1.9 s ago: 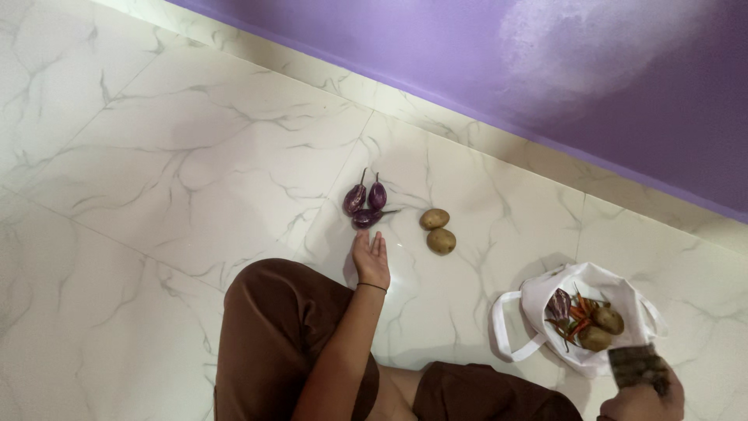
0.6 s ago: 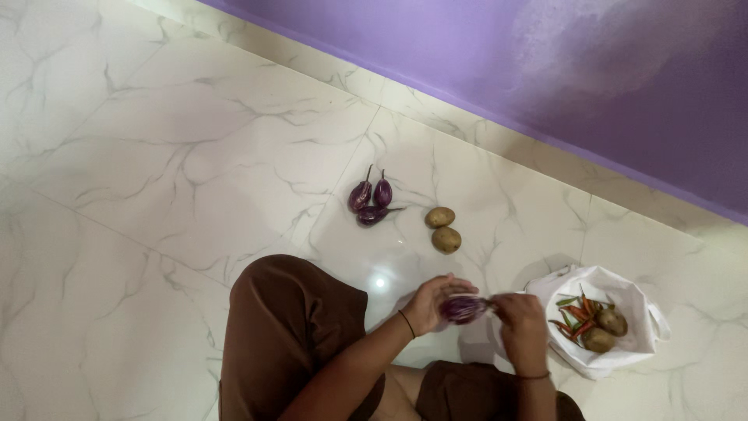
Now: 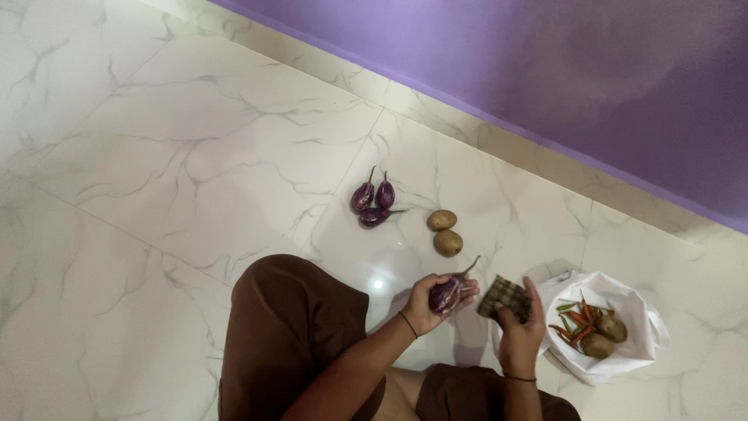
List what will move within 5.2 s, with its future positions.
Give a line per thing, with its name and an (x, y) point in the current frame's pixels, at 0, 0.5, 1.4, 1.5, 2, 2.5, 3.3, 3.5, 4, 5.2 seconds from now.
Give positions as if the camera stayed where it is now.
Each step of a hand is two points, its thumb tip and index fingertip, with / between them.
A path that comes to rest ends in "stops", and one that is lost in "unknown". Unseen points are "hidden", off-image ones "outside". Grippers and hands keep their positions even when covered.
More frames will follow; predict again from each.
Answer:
striped purple eggplant: (445, 296) (438, 292) (439, 275) (435, 275) (427, 269) (444, 257) (455, 258) (453, 263) (460, 265) (445, 262)
folded green plaid cloth: (504, 301) (447, 285) (428, 289) (422, 303) (419, 311) (461, 303) (482, 262) (467, 255) (455, 267) (481, 274)
left hand: (446, 277)/(467, 276) (440, 268)/(461, 266) (435, 261)/(452, 264) (430, 256)/(450, 261) (415, 258)/(429, 258) (426, 246)/(446, 244) (440, 263)/(457, 246) (446, 268)/(460, 251) (446, 276)/(461, 255) (435, 249)/(458, 260)
right hand: (501, 306)/(519, 280) (451, 298)/(453, 268) (428, 309)/(436, 282) (426, 315)/(430, 286) (422, 322)/(420, 294) (480, 308)/(466, 293) (486, 279)/(486, 248) (472, 269)/(474, 240) (458, 285)/(462, 256) (482, 290)/(488, 272)

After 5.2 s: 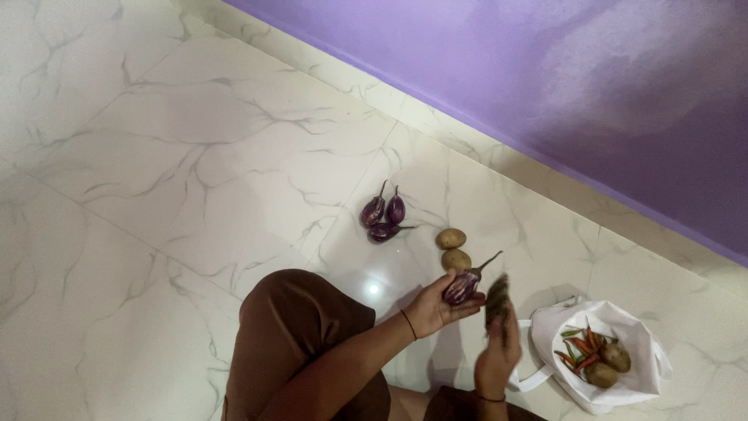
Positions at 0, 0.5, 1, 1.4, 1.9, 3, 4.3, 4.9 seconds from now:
striped purple eggplant: (462, 287) (454, 306) (454, 280) (449, 278) (448, 283) (453, 298) (454, 290) (464, 295)
folded green plaid cloth: (498, 302) (462, 299) (454, 301) (446, 307) (469, 309) (460, 303) (485, 301) (472, 290)
left hand: (450, 271)/(473, 284) (458, 283)/(472, 292) (444, 269)/(461, 280) (439, 262)/(460, 269) (445, 272)/(452, 273) (450, 293)/(461, 284) (442, 286)/(452, 284) (458, 290)/(469, 285)
right hand: (498, 319)/(505, 300) (467, 318)/(470, 289) (446, 333)/(444, 298) (449, 333)/(445, 308) (475, 325)/(474, 308) (455, 319)/(460, 293) (487, 313)/(491, 295) (471, 307)/(474, 284)

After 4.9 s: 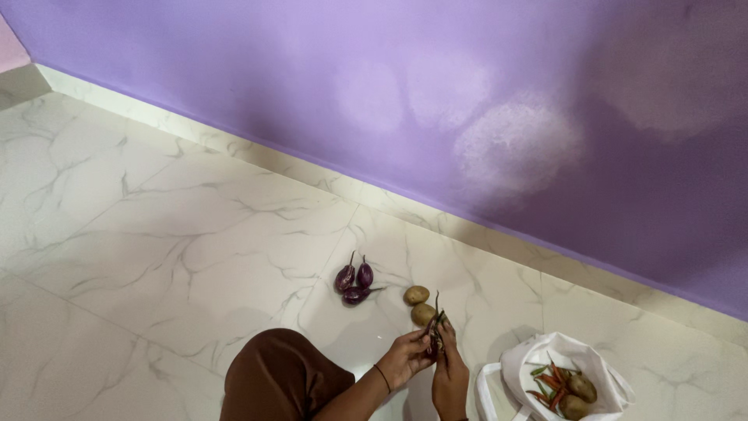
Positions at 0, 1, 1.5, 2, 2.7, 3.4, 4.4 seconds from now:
striped purple eggplant: (435, 340) (431, 352) (417, 352) (419, 332) (422, 343) (418, 340) (419, 338)
folded green plaid cloth: (439, 331) (445, 341) (425, 341) (417, 348) (467, 351) (416, 352) (425, 344)
left hand: (428, 335)/(439, 331) (423, 329)/(440, 330) (417, 332)/(435, 335) (409, 320)/(430, 330) (417, 326)/(434, 333) (413, 325)/(424, 334) (414, 320)/(436, 331)
right hand: (441, 348)/(440, 325) (450, 354)/(447, 331) (425, 363)/(419, 341) (419, 375)/(411, 354) (469, 355)/(472, 343) (426, 373)/(423, 346) (435, 365)/(429, 339)

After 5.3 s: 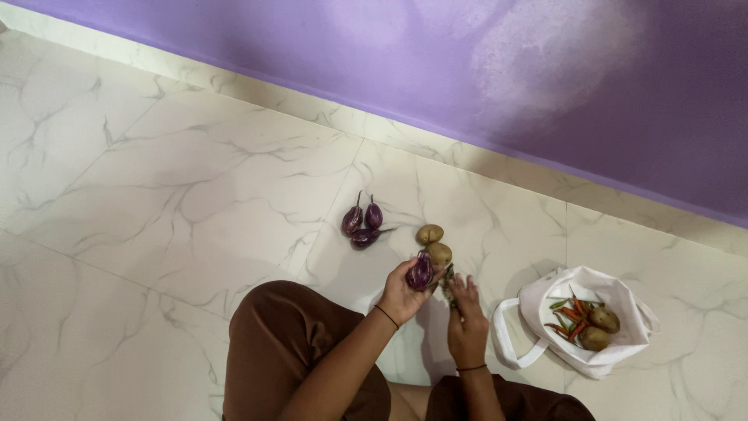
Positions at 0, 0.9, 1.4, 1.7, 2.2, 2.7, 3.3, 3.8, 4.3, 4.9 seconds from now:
striped purple eggplant: (421, 272) (425, 282) (433, 299) (426, 292) (416, 272) (422, 280) (423, 291) (411, 275) (421, 281) (431, 296)
folded green plaid cloth: (450, 288) (460, 289) (448, 288) (432, 287) (418, 292) (473, 291) (438, 283) (413, 299) (473, 306) (436, 302)
left hand: (413, 257)/(430, 259) (411, 258)/(434, 268) (433, 277)/(444, 282) (421, 268)/(439, 272) (400, 261)/(429, 268) (415, 265)/(425, 260) (423, 270)/(437, 273) (402, 259)/(417, 261) (411, 263)/(438, 273) (430, 278)/(448, 287)
right hand: (456, 303)/(451, 280) (462, 301)/(462, 280) (450, 301)/(451, 275) (434, 302)/(428, 281) (418, 316)/(409, 302) (491, 299)/(481, 284) (438, 305)/(439, 280) (422, 321)/(414, 299) (482, 306)/(482, 295) (447, 322)/(441, 288)

